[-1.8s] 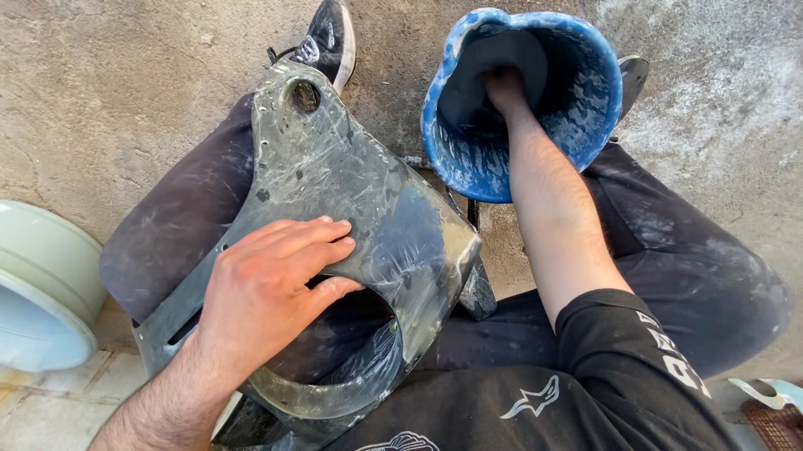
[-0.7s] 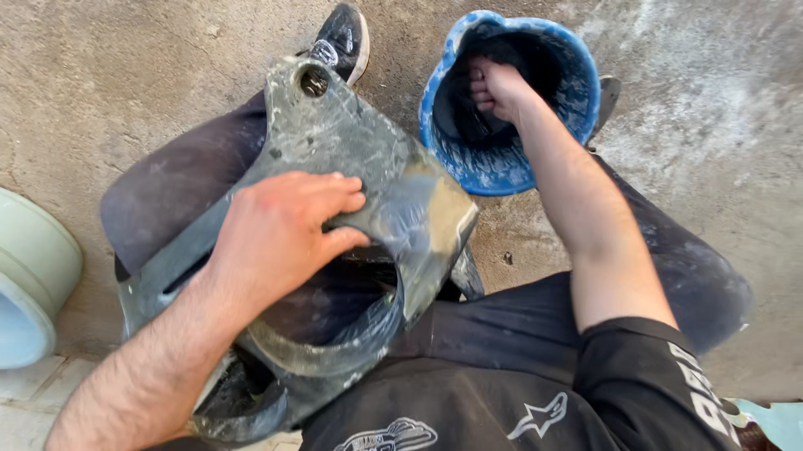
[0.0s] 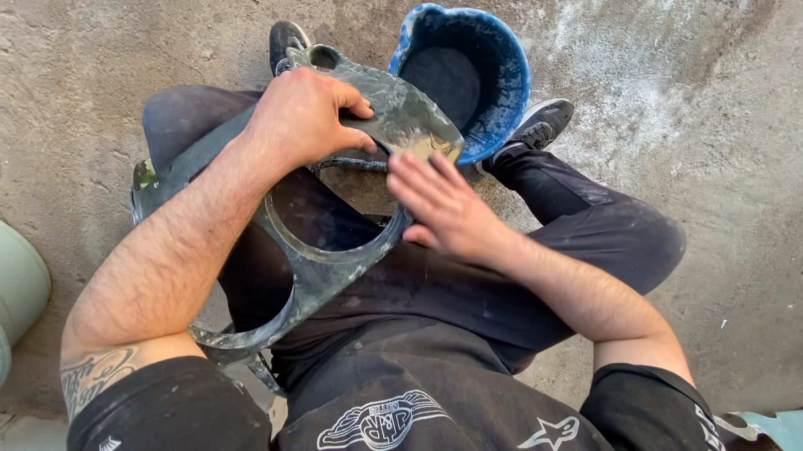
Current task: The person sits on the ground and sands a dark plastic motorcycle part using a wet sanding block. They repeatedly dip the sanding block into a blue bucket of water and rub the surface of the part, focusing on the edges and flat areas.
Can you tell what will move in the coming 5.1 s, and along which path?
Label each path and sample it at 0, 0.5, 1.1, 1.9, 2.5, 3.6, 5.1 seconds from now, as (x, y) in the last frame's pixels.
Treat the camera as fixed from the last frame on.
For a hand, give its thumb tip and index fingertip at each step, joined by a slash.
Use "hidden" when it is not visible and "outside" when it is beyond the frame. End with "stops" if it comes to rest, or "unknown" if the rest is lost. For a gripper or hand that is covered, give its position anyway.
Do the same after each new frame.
dark plastic motorcycle fairing with round holes: (289, 248) (275, 261) (271, 265) (270, 260) (241, 247) (264, 260) (283, 255)
sanding block wrapped in black sandpaper: hidden hidden hidden hidden (431, 108) (435, 96) (469, 57)
left hand: (371, 143)/(360, 110) (365, 160)/(358, 124) (358, 162)/(347, 124) (346, 173)/(341, 135) (321, 184)/(325, 155) (337, 167)/(337, 136) (354, 95)/(348, 103)
right hand: (401, 209)/(391, 141) (424, 166)/(419, 123) (401, 228)/(383, 214) (422, 112)/(433, 85) (419, 113)/(449, 81) (445, 88)/(436, 81) (511, 45)/(516, 29)

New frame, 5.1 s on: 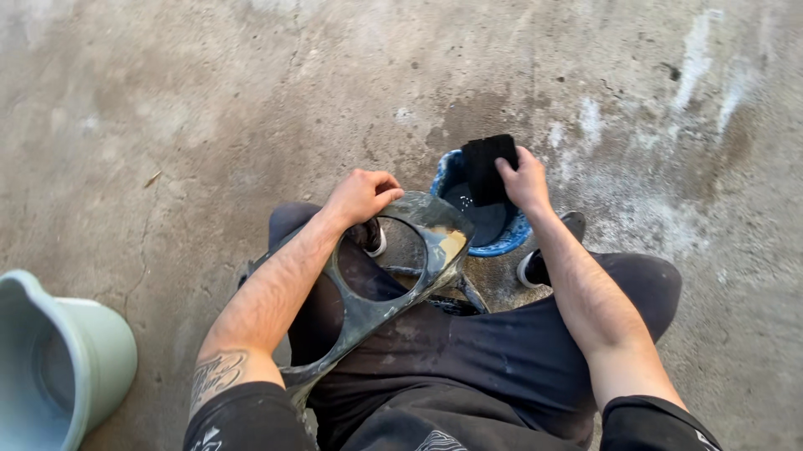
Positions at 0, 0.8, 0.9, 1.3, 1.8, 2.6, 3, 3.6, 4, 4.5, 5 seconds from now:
sanding block wrapped in black sandpaper: (491, 169) (518, 166) (522, 165) (501, 168) (528, 174) (513, 166) (525, 163) (497, 168) (457, 159) (428, 184) (431, 188)
left hand: (411, 183)/(407, 190) (400, 189)/(390, 192) (401, 189)/(391, 192) (402, 191)/(393, 193) (402, 192)/(395, 194) (403, 194)/(394, 196) (401, 193)/(392, 195) (405, 189)/(397, 193) (417, 171)/(420, 189) (410, 178)/(416, 170) (420, 184)/(425, 181)
right hand: (518, 159)/(520, 150) (523, 133)/(502, 144) (511, 143)/(501, 148) (525, 149)/(519, 152) (512, 160)/(514, 163) (525, 145)/(522, 145) (500, 157)/(512, 153) (478, 170)/(493, 156) (437, 191)/(438, 187) (433, 211)/(424, 198) (429, 203)/(424, 175)

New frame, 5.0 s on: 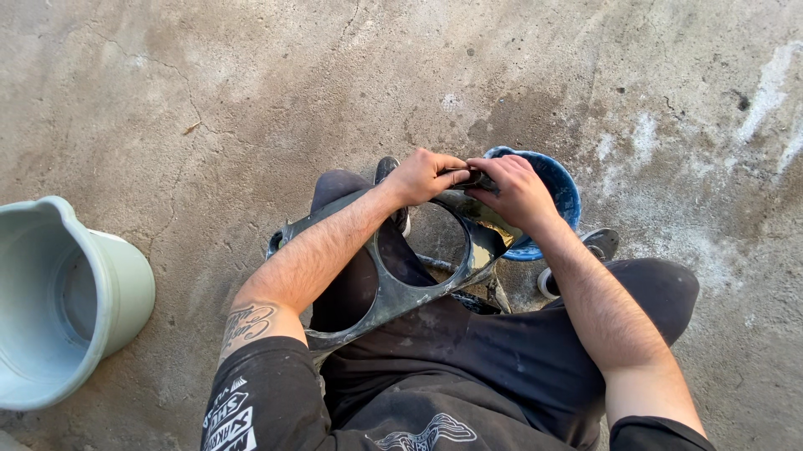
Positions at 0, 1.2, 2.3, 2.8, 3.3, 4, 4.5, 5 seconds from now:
sanding block wrapped in black sandpaper: (476, 178) (483, 175) (481, 168) (476, 163) (472, 166) (475, 158) (470, 170) (480, 171)
left hand: (466, 172)/(472, 170) (463, 174)/(463, 173) (468, 175)/(463, 171) (461, 172)/(451, 171) (464, 167)/(456, 166) (458, 144)/(466, 142) (459, 156)/(465, 152) (467, 162)/(458, 167)
right hand: (470, 193)/(471, 163) (475, 185)/(487, 175) (467, 187)/(477, 187) (458, 196)/(473, 199) (459, 197)/(475, 197) (472, 196)/(486, 198) (465, 204)/(478, 194) (462, 193)/(478, 193)

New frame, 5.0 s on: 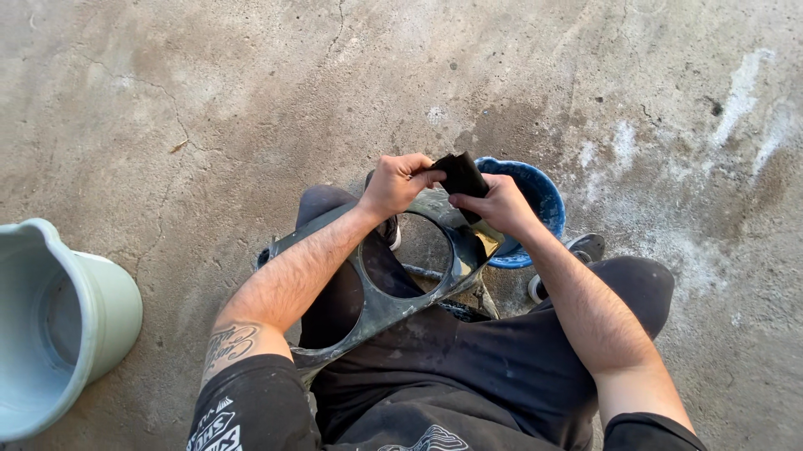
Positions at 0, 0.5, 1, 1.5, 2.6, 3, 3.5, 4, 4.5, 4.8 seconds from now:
dark plastic motorcycle fairing with round holes: (374, 297) (374, 297) (374, 297) (374, 297) (366, 296) (365, 295) (366, 294) (359, 293) (345, 296) (346, 304)
sanding block wrapped in black sandpaper: (463, 182) (465, 192) (458, 181) (460, 179) (481, 236) (481, 235) (468, 235) (462, 234) (451, 234) (452, 248)
left hand: (449, 174)/(440, 179) (451, 181)/(438, 184) (458, 155)/(447, 169) (455, 164)/(445, 161) (437, 216)/(417, 208) (443, 229)/(427, 205) (424, 218)/(433, 204) (412, 209)/(433, 198) (411, 206)/(428, 198) (417, 213)/(433, 207)
right hand: (447, 204)/(462, 204) (446, 197)/(460, 204) (460, 198)/(471, 200) (464, 196)/(467, 186) (474, 240)/(456, 216) (482, 242)/(469, 218) (442, 288)/(460, 215) (435, 281)/(447, 211) (429, 283)/(442, 209) (426, 291)/(443, 216)

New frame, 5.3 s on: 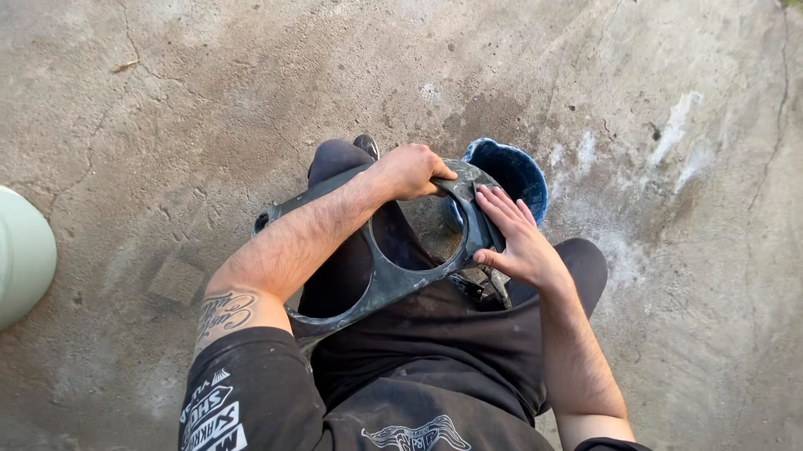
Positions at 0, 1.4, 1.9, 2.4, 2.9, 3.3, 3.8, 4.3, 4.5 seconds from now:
dark plastic motorcycle fairing with round holes: (383, 268) (367, 272) (367, 268) (369, 267) (367, 265) (362, 268) (371, 273) (370, 263) (369, 269)
sanding block wrapped in black sandpaper: (491, 222) (472, 266) (478, 256) (495, 226) (478, 253) (475, 264) (483, 240) (483, 220) (476, 258)
left hand: (443, 190)/(453, 177) (442, 194)/(420, 164) (435, 195)/(416, 177) (437, 200)/(422, 172) (433, 193)/(423, 163) (438, 191)/(428, 166) (434, 192)/(426, 173) (432, 194)/(418, 166) (436, 193)/(420, 166)
right hand: (467, 266)/(476, 192) (433, 304)/(466, 221) (446, 287)/(481, 218) (444, 298)/(467, 218) (451, 302)/(473, 216) (446, 309)/(475, 223) (443, 276)/(473, 208) (436, 294)/(465, 219) (439, 276)/(463, 201)

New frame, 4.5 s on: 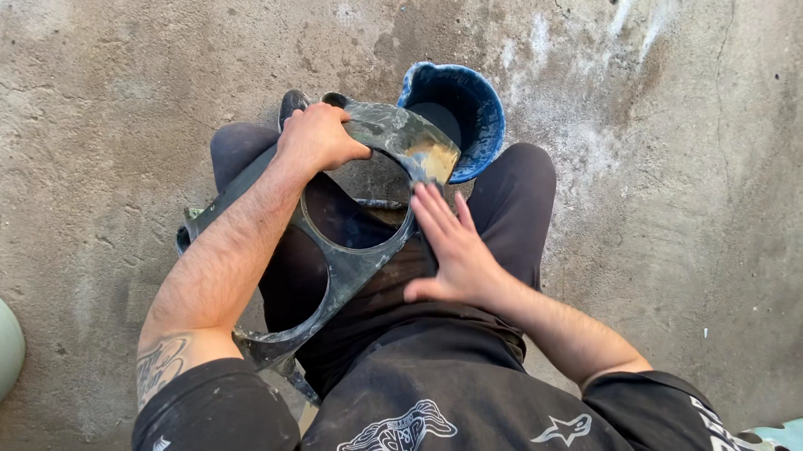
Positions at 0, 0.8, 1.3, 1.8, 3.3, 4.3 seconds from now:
sanding block wrapped in black sandpaper: (430, 223) (435, 215) (443, 207) (446, 210) (422, 170) (415, 156)
right hand: (394, 256)/(402, 161) (410, 264)/(410, 170) (395, 238)/(402, 160) (403, 251)/(413, 164) (391, 221)/(400, 144) (391, 239)/(398, 155)

